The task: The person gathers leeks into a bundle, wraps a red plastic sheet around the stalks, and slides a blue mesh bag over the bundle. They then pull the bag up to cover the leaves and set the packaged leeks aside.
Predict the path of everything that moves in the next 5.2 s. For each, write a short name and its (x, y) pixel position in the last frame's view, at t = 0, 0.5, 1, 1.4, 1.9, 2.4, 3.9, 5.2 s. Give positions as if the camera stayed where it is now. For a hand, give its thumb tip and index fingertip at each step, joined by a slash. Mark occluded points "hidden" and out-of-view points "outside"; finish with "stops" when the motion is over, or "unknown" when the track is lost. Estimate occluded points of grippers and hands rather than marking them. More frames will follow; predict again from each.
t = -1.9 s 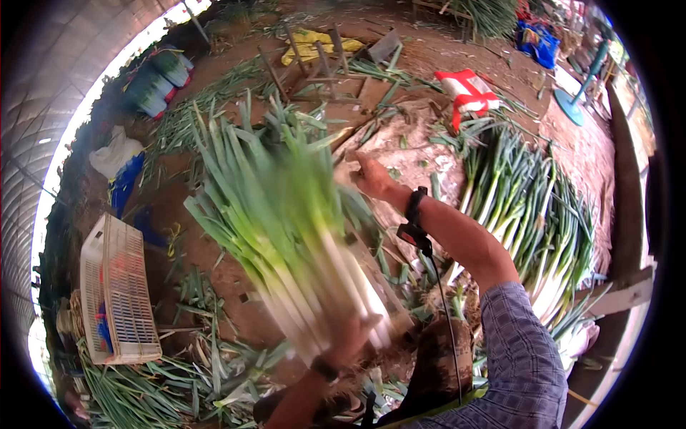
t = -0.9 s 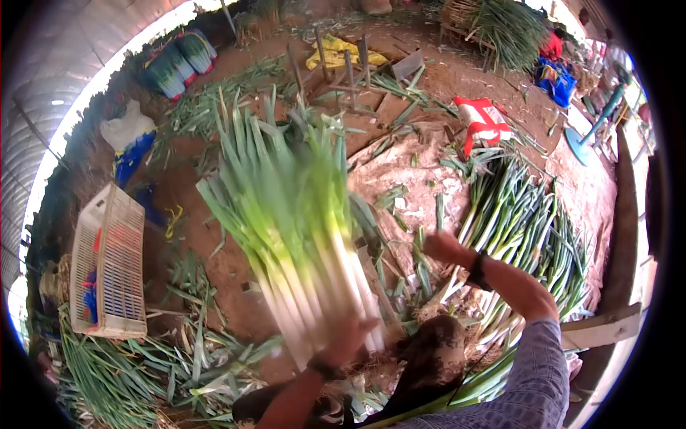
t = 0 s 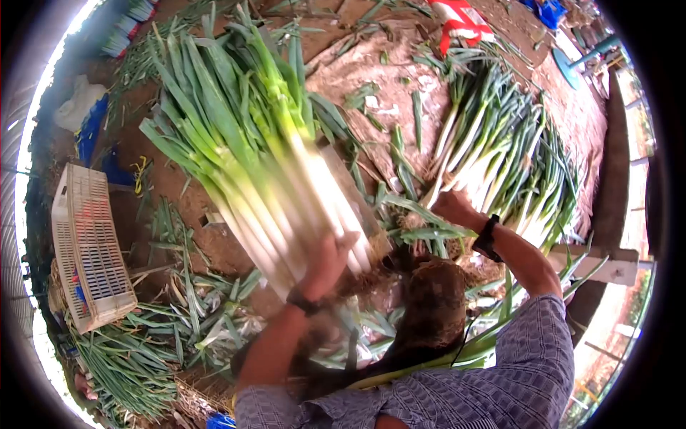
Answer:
small bunch of leeks: (450, 360) (450, 360) (450, 360) (450, 360) (450, 360) (450, 360) outside (250, 132)
left hand: (357, 235)/(341, 248) (369, 253)/(366, 250) (359, 258)/(359, 250) (361, 264)/(362, 261) (358, 275)/(354, 274) (369, 301)/(364, 278) outside (334, 361)/(308, 311)
right hand: (432, 211)/(441, 213) (369, 236)/(368, 233) (361, 244)/(363, 240) (357, 236)/(357, 232) (354, 250)/(355, 248) (362, 292)/(371, 253) outside (257, 336)/(279, 290)

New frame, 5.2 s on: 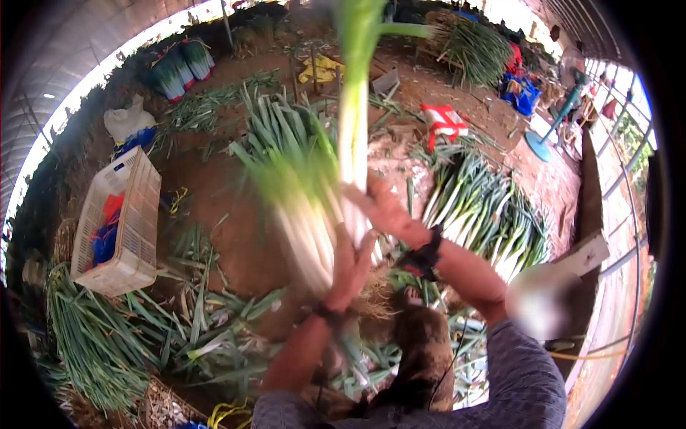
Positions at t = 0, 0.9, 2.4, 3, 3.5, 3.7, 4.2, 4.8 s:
small bunch of leeks: (354, 129) (328, 196) hidden hidden hidden hidden hidden hidden
left hand: (370, 235)/(352, 224) (354, 256)/(351, 264) (335, 167)/(325, 150) (348, 207)/(334, 186) (346, 206)/(335, 185) (346, 206)/(336, 185) (343, 207)/(333, 185) (353, 206)/(334, 185)
right hand: (346, 185)/(351, 183) (344, 226)/(350, 226) (347, 265)/(345, 247) (429, 238)/(427, 236) (491, 272)/(499, 277) (485, 273)/(494, 276) (470, 256)/(468, 257) (452, 243)/(458, 241)

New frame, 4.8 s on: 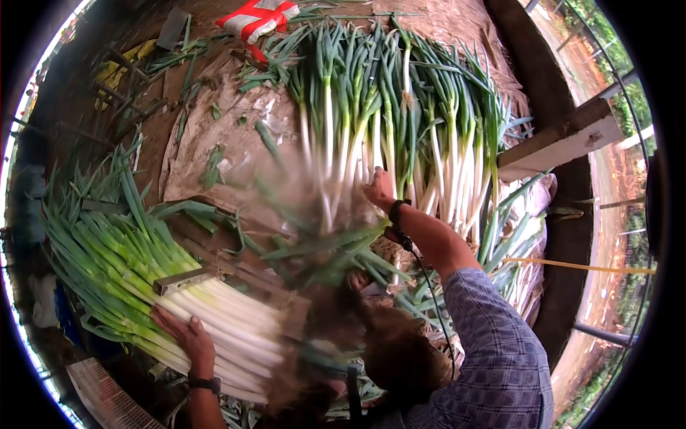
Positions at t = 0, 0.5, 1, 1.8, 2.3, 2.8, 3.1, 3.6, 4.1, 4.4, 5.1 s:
bunch of leeks: (375, 134) (375, 134) (375, 134) (361, 136) (446, 185) (514, 256) (510, 387) outside hidden hidden outside
left hand: (195, 317)/(157, 306) (193, 316)/(157, 305) (194, 317)/(157, 307) (195, 316)/(156, 304) (192, 316)/(155, 308) (197, 320)/(156, 315) (378, 419)/(380, 397) outside outside outside outside
right hand: (368, 185)/(375, 174) (327, 188)/(336, 179) (371, 175)/(380, 167) (355, 176)/(372, 165) (480, 225)/(480, 198) (551, 309)/(557, 293) (535, 388)/(536, 382) outside outside outside outside

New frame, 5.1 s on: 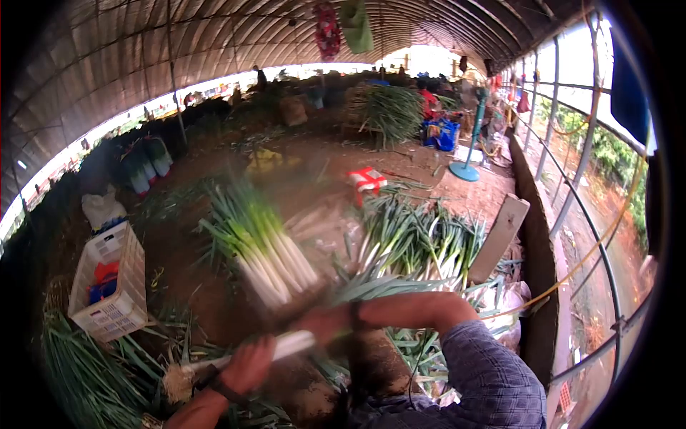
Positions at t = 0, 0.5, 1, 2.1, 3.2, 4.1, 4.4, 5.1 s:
bunch of leeks: (327, 327) (315, 383) (319, 387) (307, 377) (326, 363) (319, 362) (313, 344) (309, 337)
left hand: (264, 360)/(267, 341) (280, 382)/(281, 366) (310, 397)/(314, 379) (296, 374)/(292, 362) (146, 382)/(145, 381) (207, 337)/(206, 336) (142, 346)/(124, 345) (174, 343)/(147, 315)
right hand: (321, 350)/(297, 336) (339, 396)/(321, 373) (320, 371)/(311, 364) (310, 379)/(312, 378) (319, 371)/(317, 370) (302, 366)/(304, 366) (306, 350)/(301, 345) (301, 350)/(305, 347)

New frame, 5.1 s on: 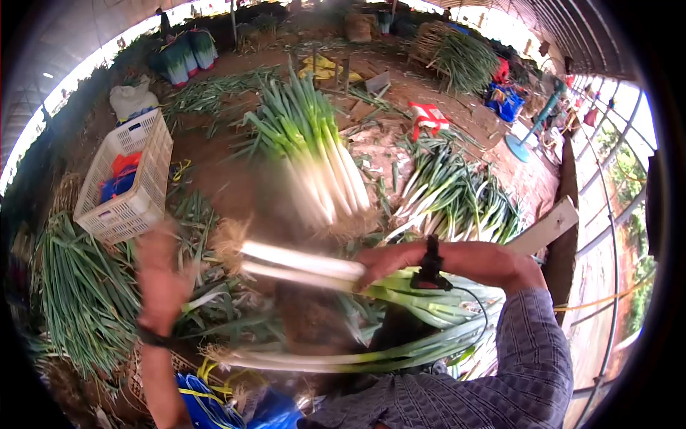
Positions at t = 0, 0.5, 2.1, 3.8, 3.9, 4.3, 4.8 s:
bunch of leeks: (370, 279) (369, 270) (301, 149) (302, 165) (301, 163) (296, 153) (296, 151)
left hand: (201, 266)/(169, 227) (290, 324)/(283, 308) (318, 179)/(315, 184) (320, 217)/(318, 214) (320, 216)/(317, 214) (298, 191)/(293, 197) (263, 119)/(265, 123)
right hand: (359, 294)/(359, 288) (353, 321)/(344, 295) (313, 178)/(312, 175) (327, 209)/(329, 212) (329, 211)/(331, 212) (302, 198)/(304, 175) (301, 199)/(305, 176)

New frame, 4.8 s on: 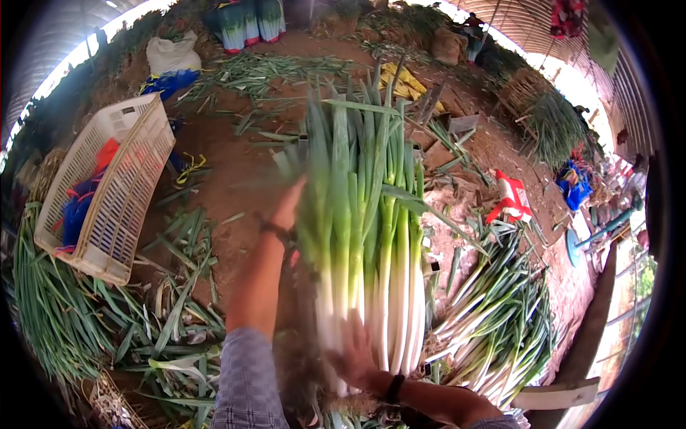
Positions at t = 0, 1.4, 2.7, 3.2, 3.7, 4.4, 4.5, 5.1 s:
left hand: (302, 174)/(307, 175) (330, 165)/(315, 148) (364, 334)/(363, 305) outside outside outside outside outside
right hand: (326, 354)/(344, 319) (325, 355)/(341, 320) (331, 348)/(334, 324) outside outside outside outside unknown

